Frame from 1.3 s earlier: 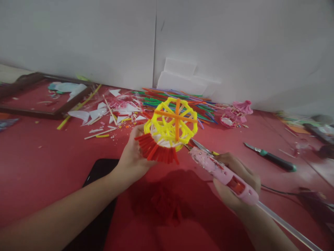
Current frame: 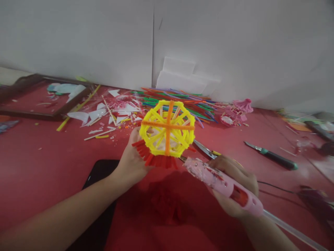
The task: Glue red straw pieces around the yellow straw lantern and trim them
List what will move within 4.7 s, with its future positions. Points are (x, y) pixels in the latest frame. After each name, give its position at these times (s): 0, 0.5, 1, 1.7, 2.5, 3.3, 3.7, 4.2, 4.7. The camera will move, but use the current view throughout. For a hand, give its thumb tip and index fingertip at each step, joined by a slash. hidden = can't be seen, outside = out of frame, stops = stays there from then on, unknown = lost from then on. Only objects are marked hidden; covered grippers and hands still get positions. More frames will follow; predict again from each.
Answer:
yellow straw lantern: (163, 130) (165, 132) (144, 117) (144, 117) (142, 116) (144, 116) (146, 117) (162, 125) (170, 131)
pink hot glue gun: (222, 185) (222, 186) (201, 160) (194, 164) (204, 165) stops
short red straw piece: hidden hidden hidden hidden hidden hidden (168, 204) (181, 169) (185, 162)
right hand: (209, 178)/(210, 176) (211, 178)/(213, 180) (214, 169)/(202, 156) (199, 167)/(192, 155) (152, 207)/(146, 194) (175, 206)/(180, 207) (175, 204)/(169, 207) (189, 172)/(180, 172) (192, 162)/(186, 163)

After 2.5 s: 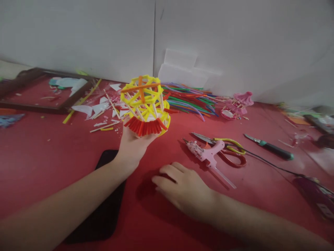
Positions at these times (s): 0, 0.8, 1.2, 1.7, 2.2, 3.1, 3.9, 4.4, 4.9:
yellow straw lantern: (146, 107) (148, 107) (150, 108) (166, 115) (173, 121) (171, 119) (162, 112) hidden hidden
short red straw piece: hidden hidden (172, 188) (184, 154) (188, 148) (187, 141) (181, 131) hidden hidden
short red straw piece: hidden hidden hidden hidden hidden hidden (190, 161) (196, 138) (193, 144)
left hand: (163, 128)/(153, 118) (165, 127)/(155, 115) (167, 130)/(157, 119) (175, 145)/(156, 125) (174, 151)/(156, 125) (176, 150)/(157, 124) (174, 143)/(152, 119) unknown
right hand: (157, 191)/(150, 180) (177, 191)/(182, 191) (178, 188)/(172, 191) (191, 157)/(183, 157) (194, 149)/(189, 149) (195, 147)/(191, 143) (194, 158)/(191, 164) (202, 141)/(198, 143) (198, 141)/(197, 144)

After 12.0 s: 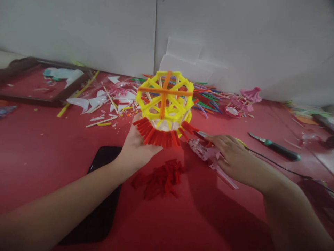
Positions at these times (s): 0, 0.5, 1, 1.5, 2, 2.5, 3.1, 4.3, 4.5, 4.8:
yellow straw lantern: (164, 108) (159, 104) (174, 112) (175, 111) (174, 111) (171, 110) (174, 112) (150, 101) (153, 102) (156, 104)
pink hot glue gun: (206, 151) (243, 165) (228, 162) (230, 161) (230, 161) (238, 167) (235, 163) (206, 147) (202, 151) (210, 160)
left hand: (182, 141)/(164, 111) (169, 135)/(147, 109) (168, 144)/(148, 112) (170, 144)/(151, 112) (171, 144)/(153, 113) (171, 141)/(151, 113) (173, 143)/(152, 113) (165, 126)/(157, 116) (168, 129)/(156, 115) (169, 132)/(155, 118)
right hand: (221, 153)/(204, 139) (228, 153)/(220, 147) (219, 158)/(216, 153) (220, 158)/(219, 156) (220, 159)/(221, 158) (226, 162)/(220, 154) (225, 160)/(223, 156) (219, 153)/(208, 144) (222, 153)/(206, 146) (191, 163)/(187, 163)

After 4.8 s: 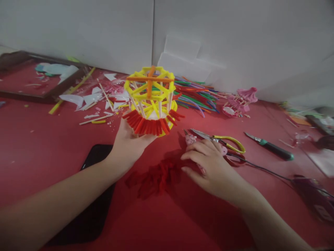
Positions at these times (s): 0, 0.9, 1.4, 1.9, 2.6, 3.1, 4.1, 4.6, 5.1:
yellow straw lantern: (151, 102) (174, 114) (179, 118) (175, 115) (179, 117) (179, 118) (180, 118) (181, 118) (166, 108)
short red straw piece: hidden (203, 140) (193, 144) (191, 143) (191, 146) (191, 148) (190, 147) (191, 146) (183, 132)
left hand: (164, 131)/(150, 116) (174, 147)/(156, 115) (171, 148)/(158, 115) (172, 149)/(160, 117) (171, 153)/(161, 125) (174, 153)/(164, 120) (177, 158)/(166, 119) (177, 156)/(166, 120) (174, 149)/(158, 121)
right hand: (187, 163)/(183, 162) (209, 149)/(201, 144) (199, 146)/(192, 149) (198, 150)/(193, 144) (197, 149)/(195, 154) (199, 150)/(195, 154) (193, 151)/(193, 151) (192, 151)/(192, 150) (188, 172)/(186, 177)

